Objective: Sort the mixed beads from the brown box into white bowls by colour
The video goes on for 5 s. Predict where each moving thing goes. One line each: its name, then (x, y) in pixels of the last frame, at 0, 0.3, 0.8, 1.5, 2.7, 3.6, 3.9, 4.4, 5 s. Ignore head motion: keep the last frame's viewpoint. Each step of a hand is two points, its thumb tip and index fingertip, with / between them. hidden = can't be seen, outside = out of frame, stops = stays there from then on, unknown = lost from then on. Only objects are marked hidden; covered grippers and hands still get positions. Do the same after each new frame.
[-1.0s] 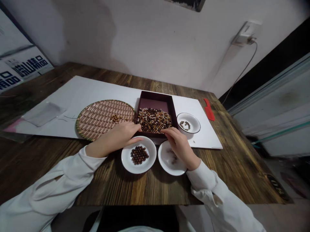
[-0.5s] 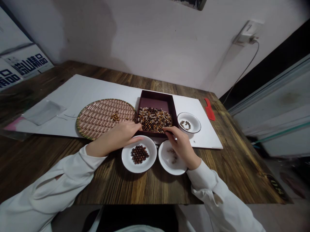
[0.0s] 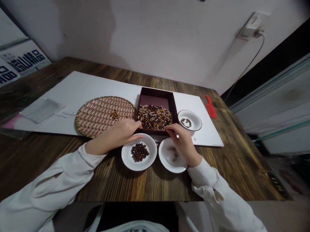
right hand: (168, 130)/(164, 129) (170, 128)/(165, 128) (171, 127)/(166, 126) (171, 127)/(167, 126) (167, 131)/(163, 130) (165, 137)/(164, 136) (164, 138)/(164, 139) (165, 140)/(165, 142) (164, 141)/(165, 143)

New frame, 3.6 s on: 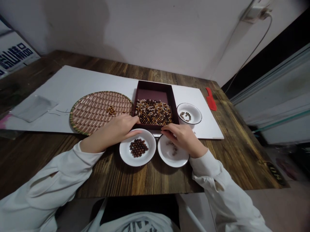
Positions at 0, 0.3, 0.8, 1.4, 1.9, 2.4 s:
right hand: (163, 132)/(162, 131) (163, 133)/(163, 133) (164, 135)/(164, 136) stops

